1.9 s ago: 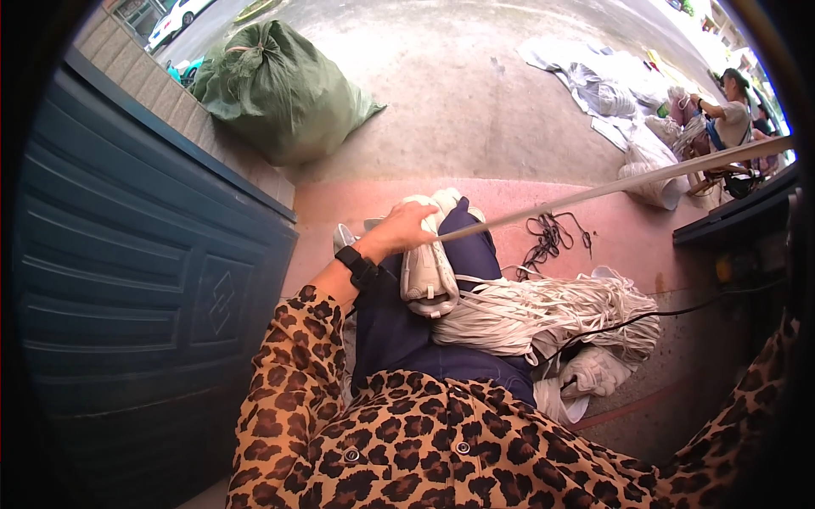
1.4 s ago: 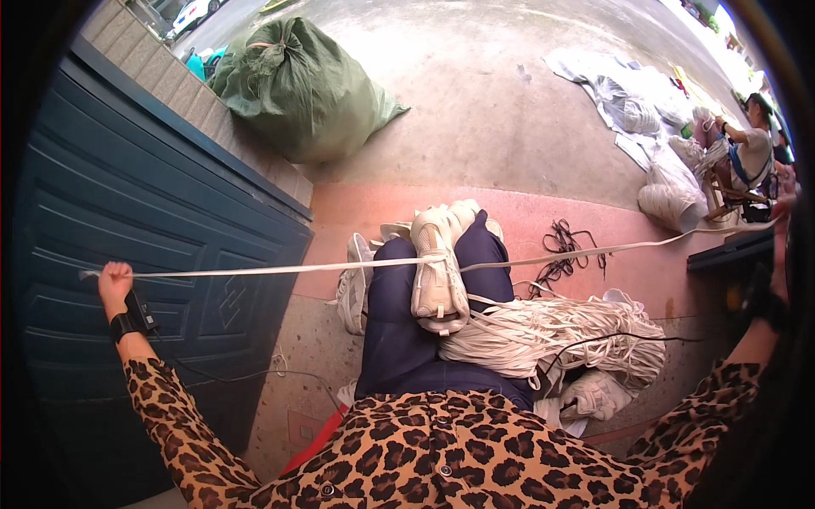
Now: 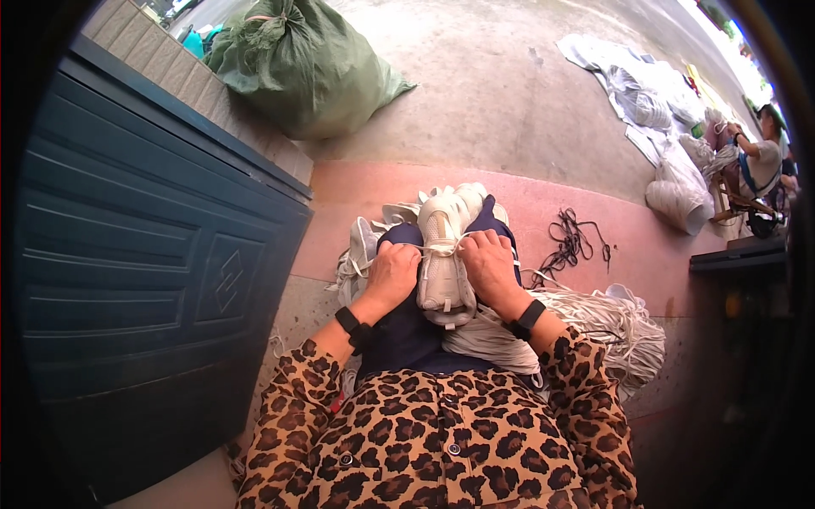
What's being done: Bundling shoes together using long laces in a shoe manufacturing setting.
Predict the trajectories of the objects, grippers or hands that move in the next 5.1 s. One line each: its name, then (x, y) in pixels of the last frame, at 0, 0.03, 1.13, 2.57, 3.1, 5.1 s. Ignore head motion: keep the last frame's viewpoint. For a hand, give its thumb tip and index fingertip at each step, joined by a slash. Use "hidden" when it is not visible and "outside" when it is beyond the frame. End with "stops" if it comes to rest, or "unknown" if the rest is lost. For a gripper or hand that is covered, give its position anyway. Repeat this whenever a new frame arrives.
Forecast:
long white shoelace: (441, 248) (441, 248) (454, 254) (473, 264) (462, 264) (471, 278)
left hand: (419, 256)/(416, 257) (418, 256)/(416, 257) (456, 214)/(458, 202) (475, 241)/(466, 217) (429, 255)/(427, 250) (130, 209)/(130, 223)
right hand: (469, 256)/(466, 250) (469, 256)/(466, 250) (467, 270)/(462, 259) (726, 270)/(718, 239) (642, 206)/(637, 206) (779, 244)/(779, 243)

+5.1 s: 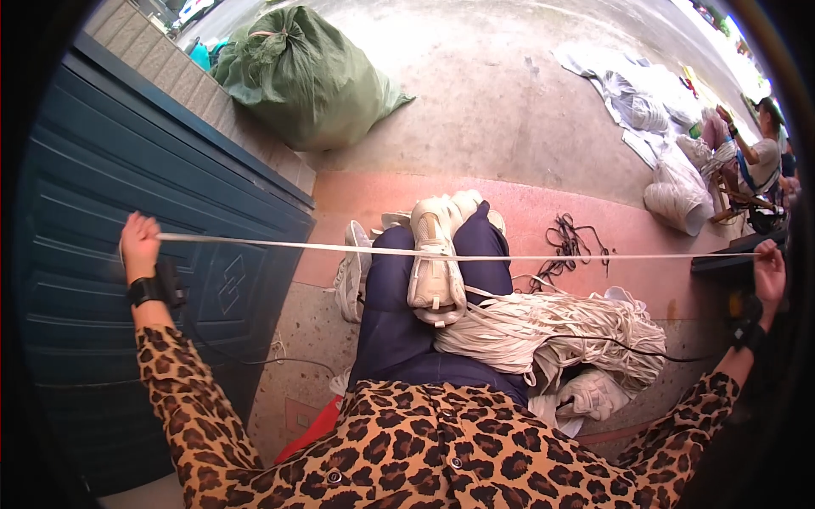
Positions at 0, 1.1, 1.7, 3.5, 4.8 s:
long white shoelace: (434, 253) (428, 256) (427, 255) (427, 258) (470, 265)
left hand: (132, 215)/(132, 227) (400, 270)/(399, 271) (409, 264)/(405, 265) (405, 241)/(409, 226) (462, 250)/(469, 239)
right hand: (765, 219)/(764, 219) (453, 258)/(454, 257) (447, 260)/(452, 256) (661, 149)/(651, 156) unknown

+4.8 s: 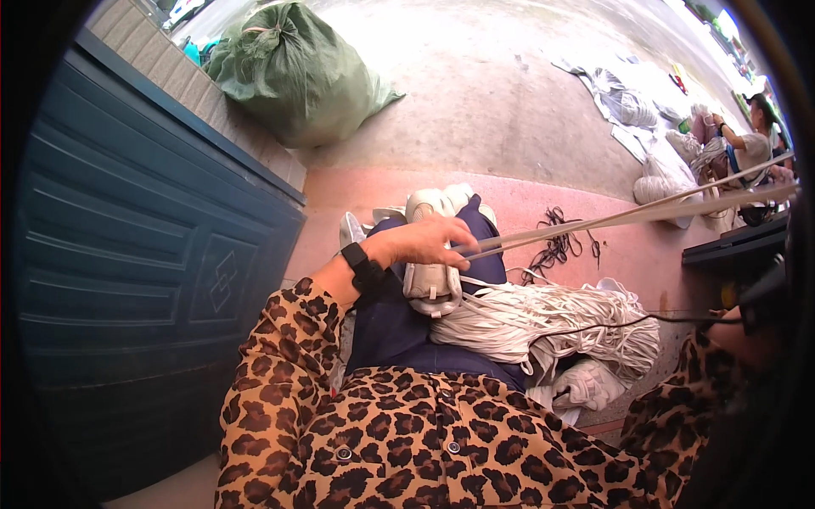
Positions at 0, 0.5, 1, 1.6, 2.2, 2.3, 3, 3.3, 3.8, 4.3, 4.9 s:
long white shoelace: (466, 255) (425, 250) stops
left hand: (459, 239)/(465, 228) (145, 206)/(143, 214) (396, 256)/(399, 265) (398, 261)/(395, 262) (411, 271)/(401, 270) (407, 272)/(400, 270) (411, 262)/(413, 259) (432, 225)/(433, 228) (413, 258)/(406, 259) (421, 262)/(417, 262) (421, 258)/(426, 243)

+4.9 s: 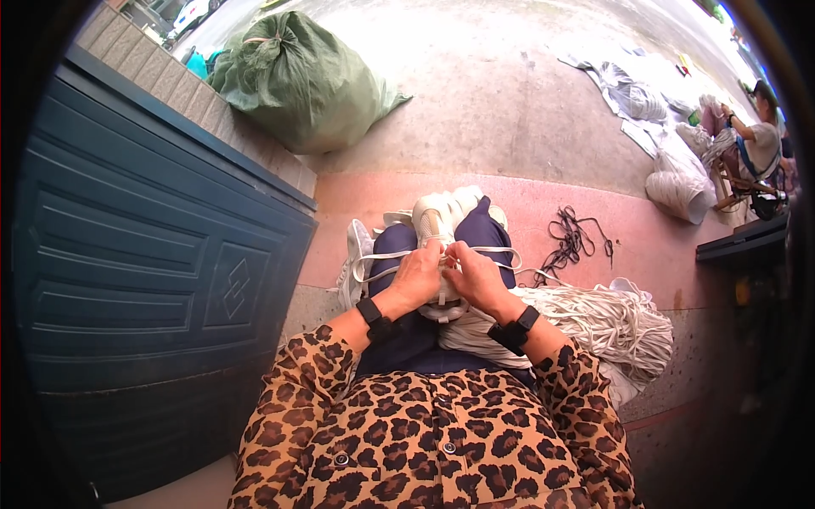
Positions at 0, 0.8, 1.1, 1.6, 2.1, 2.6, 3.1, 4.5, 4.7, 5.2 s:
left hand: (432, 263)/(437, 247) (431, 284)/(433, 277) (427, 292)/(436, 280) (428, 294)/(435, 282) (415, 263)/(418, 248) (427, 269)/(433, 244) (426, 266)/(437, 243) (293, 231)/(290, 227) (199, 242)/(197, 244) (333, 240)/(333, 229)
right hand: (449, 269)/(451, 253) (456, 257)/(458, 257) (452, 271)/(448, 265) (447, 266)/(449, 265) (450, 263)/(448, 256) (448, 262)/(445, 258) (456, 266)/(451, 259) (482, 218)/(480, 213) (465, 249)/(461, 240) (449, 278)/(460, 272)

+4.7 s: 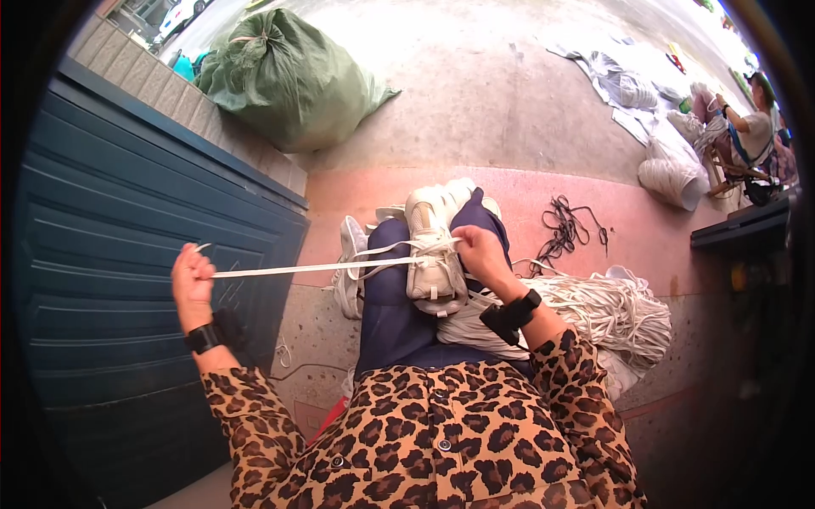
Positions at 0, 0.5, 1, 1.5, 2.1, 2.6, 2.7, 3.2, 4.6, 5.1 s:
long white shoelace: (433, 251) (429, 249) (433, 249) (437, 251) (431, 254) (432, 252) (435, 252) (436, 251) (458, 253) (450, 243)
left hand: (192, 244)/(190, 246) (327, 236)/(327, 225) (382, 239)/(377, 242) (407, 249)/(403, 248) (163, 195)/(165, 194) (384, 264)/(387, 265) (403, 274)/(403, 272) (412, 268)/(409, 269) (457, 224)/(457, 220) (456, 231)/(450, 228)
right hand: (462, 241)/(457, 232) (446, 271)/(457, 265) (468, 278)/(473, 279) (703, 294)/(707, 285) (707, 271)/(696, 271) (525, 256)/(520, 244) (486, 276)/(479, 270) (467, 266)/(468, 264) (470, 269)/(472, 261) (464, 271)/(460, 262)

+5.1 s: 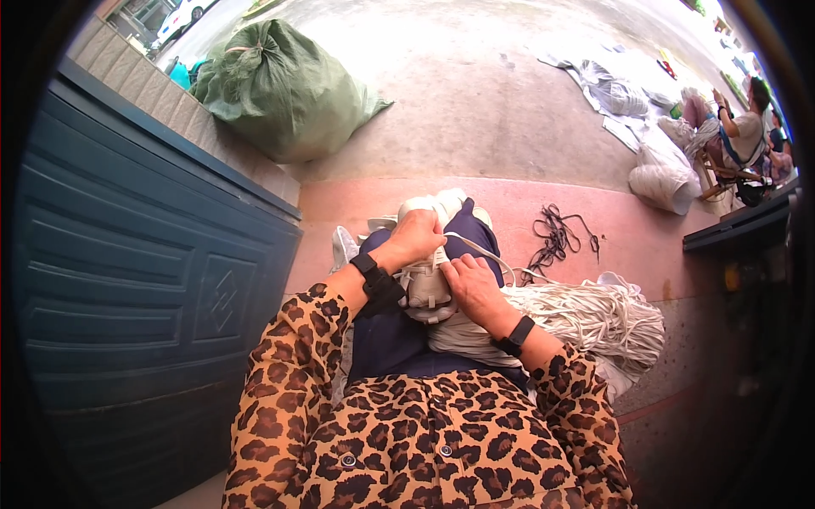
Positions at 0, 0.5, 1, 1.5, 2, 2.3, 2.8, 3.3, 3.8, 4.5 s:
off-white sneaker: (427, 270) (421, 270) (424, 261) (428, 253) (431, 256) (425, 261) stops
long white shoelace: (439, 252) (436, 263) (423, 259) (427, 257) (426, 263) (409, 260) (417, 265) (425, 261) stops
left hand: (445, 240)/(439, 237) (462, 254)/(458, 253) (400, 265)/(404, 245) (403, 265)/(403, 260) (392, 265)/(393, 260) (410, 254)/(411, 246) (288, 172)/(295, 176) (374, 258)/(381, 267) (393, 282)/(391, 284) (406, 283)/(402, 283)
right hand: (453, 280)/(449, 271) (629, 192)/(616, 198) (435, 280)/(438, 279) (420, 285)/(422, 280) (423, 289)/(431, 296) (644, 81)/(641, 112) (657, 127)/(642, 120) (461, 279)/(463, 281) (454, 281)/(452, 277) (449, 277)/(458, 274)

